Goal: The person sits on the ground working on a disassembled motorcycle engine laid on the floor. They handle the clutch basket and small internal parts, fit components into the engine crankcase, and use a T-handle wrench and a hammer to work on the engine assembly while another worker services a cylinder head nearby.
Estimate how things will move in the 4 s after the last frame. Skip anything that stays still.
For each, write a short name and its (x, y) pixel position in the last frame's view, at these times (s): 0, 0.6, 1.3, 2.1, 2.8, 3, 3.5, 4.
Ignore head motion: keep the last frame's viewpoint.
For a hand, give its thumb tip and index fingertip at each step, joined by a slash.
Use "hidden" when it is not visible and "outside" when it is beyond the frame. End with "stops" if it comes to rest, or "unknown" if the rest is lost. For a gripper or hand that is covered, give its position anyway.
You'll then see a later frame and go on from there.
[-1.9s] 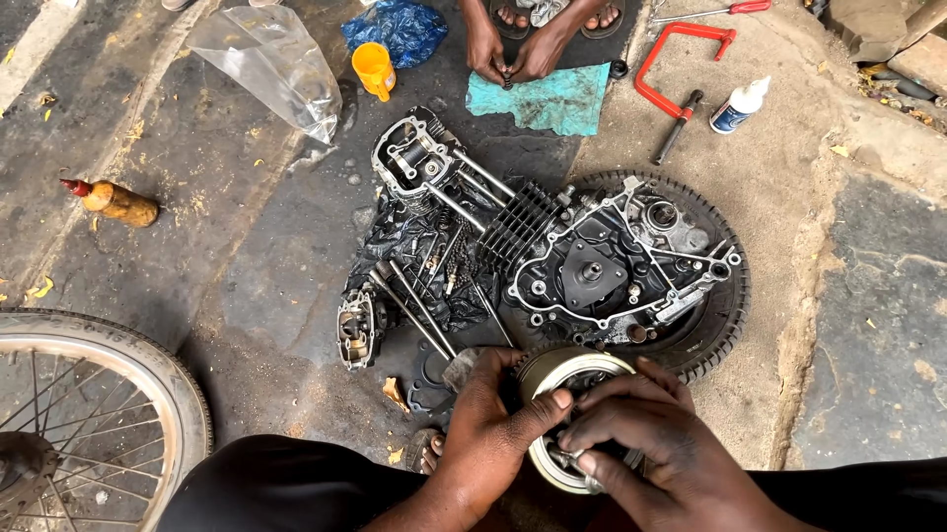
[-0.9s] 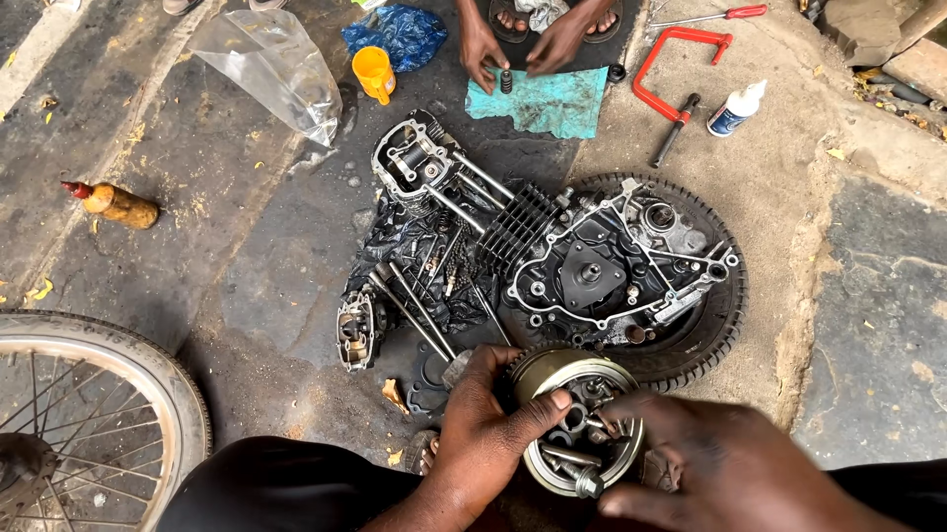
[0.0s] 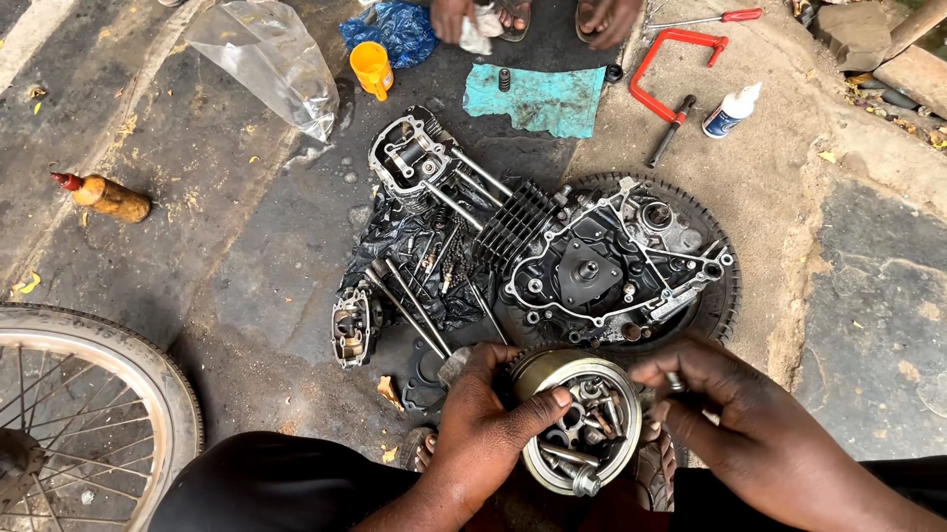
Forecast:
round metal flywheel cup holding bolts: (579, 423) (583, 424) (586, 431) (601, 463) (614, 491) (612, 481) (598, 451) (598, 442)
left hand: (563, 394)/(533, 362) (562, 386)/(533, 369) (555, 374)/(538, 380) (571, 387)/(566, 402) (592, 402)/(586, 429) (585, 402)/(584, 417) (603, 424)/(563, 391) (592, 412)/(553, 386)
right hand: (660, 418)/(642, 383) (653, 420)/(651, 393) (622, 417)/(619, 393) (604, 441)/(608, 379) (628, 446)/(619, 407) (622, 427)/(613, 403) (644, 507)/(643, 477) (592, 515)/(586, 468)

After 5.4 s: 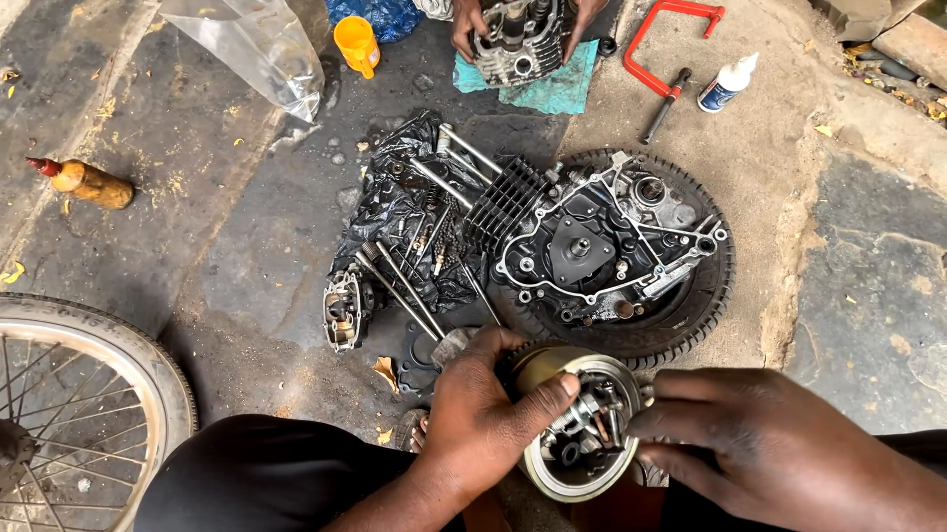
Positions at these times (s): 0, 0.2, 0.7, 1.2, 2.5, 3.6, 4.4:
small steel bolts: hidden hidden hidden (645, 366) hidden (642, 434) hidden
left hand: (575, 385)/(537, 365) (573, 383)/(536, 365) (565, 372)/(538, 367) (554, 365)/(532, 363) (558, 364)/(531, 357) (562, 367)/(531, 365) (567, 375)/(535, 370)
right hand: (655, 465)/(643, 444) (641, 481)/(633, 459) (633, 468)/(628, 450) (684, 379)/(638, 346) (647, 417)/(642, 414) (639, 458)/(606, 426) (678, 443)/(637, 427)

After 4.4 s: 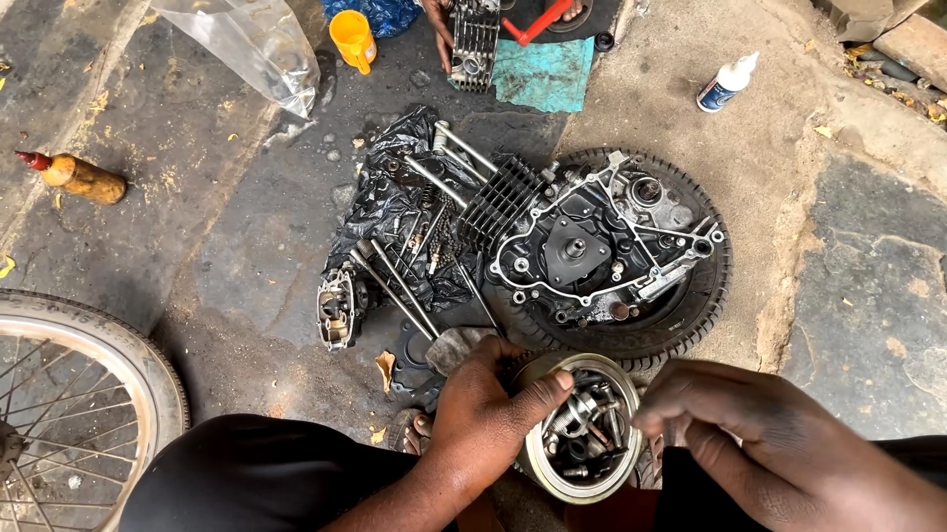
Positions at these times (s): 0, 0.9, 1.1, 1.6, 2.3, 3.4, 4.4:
round metal flywheel cup holding bolts: (580, 426) (591, 455) (577, 434) (577, 432) (573, 429) (580, 446) (563, 446)
left hand: (564, 377)/(532, 371) (586, 414)/(549, 383) (571, 389)/(539, 367) (569, 382)/(532, 365) (571, 387)/(531, 364) (582, 415)/(537, 387) (573, 428)/(539, 399)
right hand: (676, 445)/(634, 430) (656, 424)/(665, 437) (632, 462)/(614, 439) (625, 446)/(640, 434) (625, 466)/(601, 424) (611, 466)/(610, 438) (626, 352)/(616, 374)

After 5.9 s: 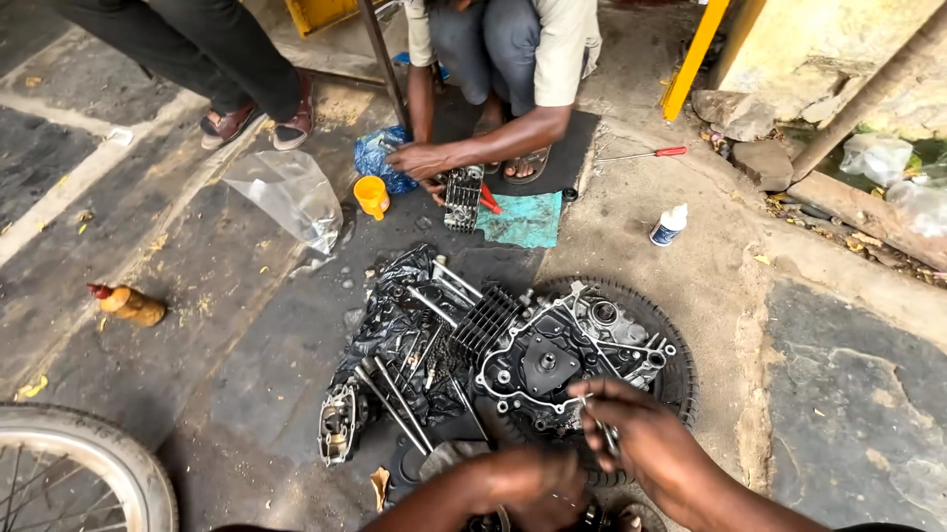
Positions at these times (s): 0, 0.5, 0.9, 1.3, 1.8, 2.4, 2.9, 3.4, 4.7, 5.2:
small steel bolts: (608, 436) (563, 326) (581, 372) (591, 381) hidden hidden hidden hidden hidden hidden
left hand: (555, 448)/(569, 469) (480, 378)/(487, 388) (488, 361)/(487, 376) (490, 353)/(488, 366) (494, 355)/(492, 364) (495, 363)/(489, 373) (497, 363)/(489, 372) (498, 360)/(491, 369) stops
right hand: (585, 413)/(566, 408) (559, 345)/(556, 334) (580, 372)/(581, 369) (594, 383)/(599, 379) (577, 381)/(605, 377) (574, 365)/(606, 372) (575, 369)/(611, 380) (576, 370)/(607, 371) (586, 374)/(614, 374) (588, 378)/(616, 375)

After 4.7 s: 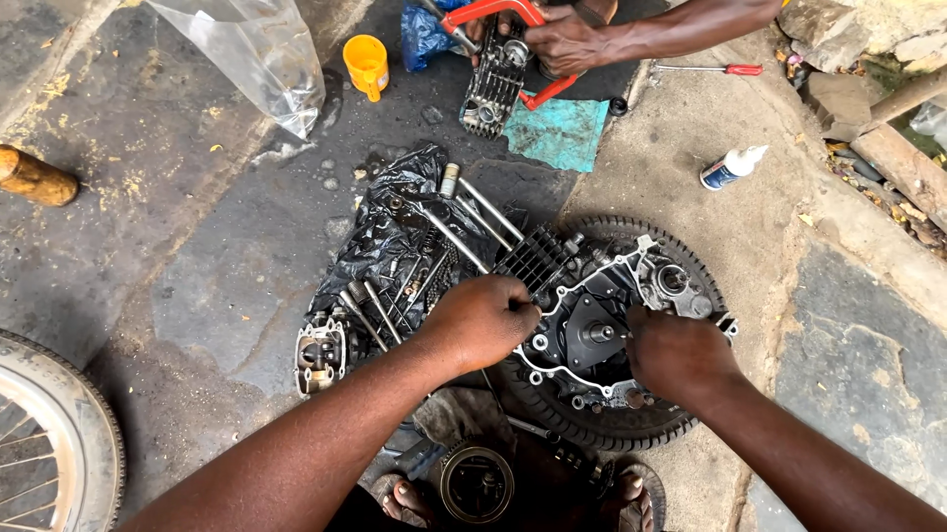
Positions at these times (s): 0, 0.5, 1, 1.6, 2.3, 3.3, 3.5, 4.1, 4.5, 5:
right hand: (626, 340)/(654, 342) (627, 344)/(656, 343) (643, 353)/(642, 330) (639, 349)/(652, 343) (625, 350)/(650, 342) (648, 358)/(643, 334) (642, 352)/(641, 336) (626, 354)/(653, 353) (647, 355)/(644, 340) (627, 353)/(647, 347)

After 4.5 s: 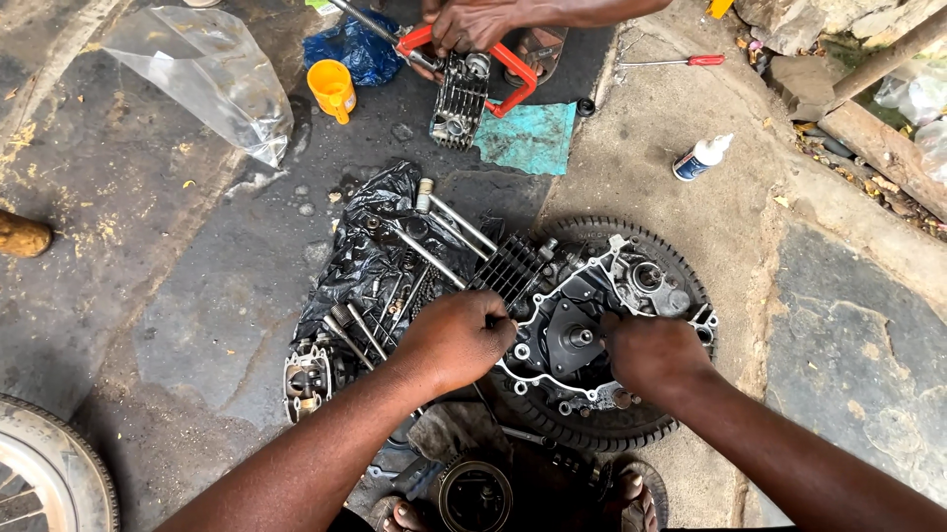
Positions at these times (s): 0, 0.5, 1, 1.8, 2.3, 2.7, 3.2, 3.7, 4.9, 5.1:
left hand: (511, 331)/(499, 335) (511, 330)/(504, 339) (495, 334)/(518, 327) (471, 322)/(494, 302) (469, 333)/(491, 308) stops
right hand: (626, 348)/(622, 334) (606, 348)/(626, 340) (598, 334)/(623, 334) (578, 305)/(574, 297) (572, 325)/(560, 312) (561, 319)/(582, 308) stops

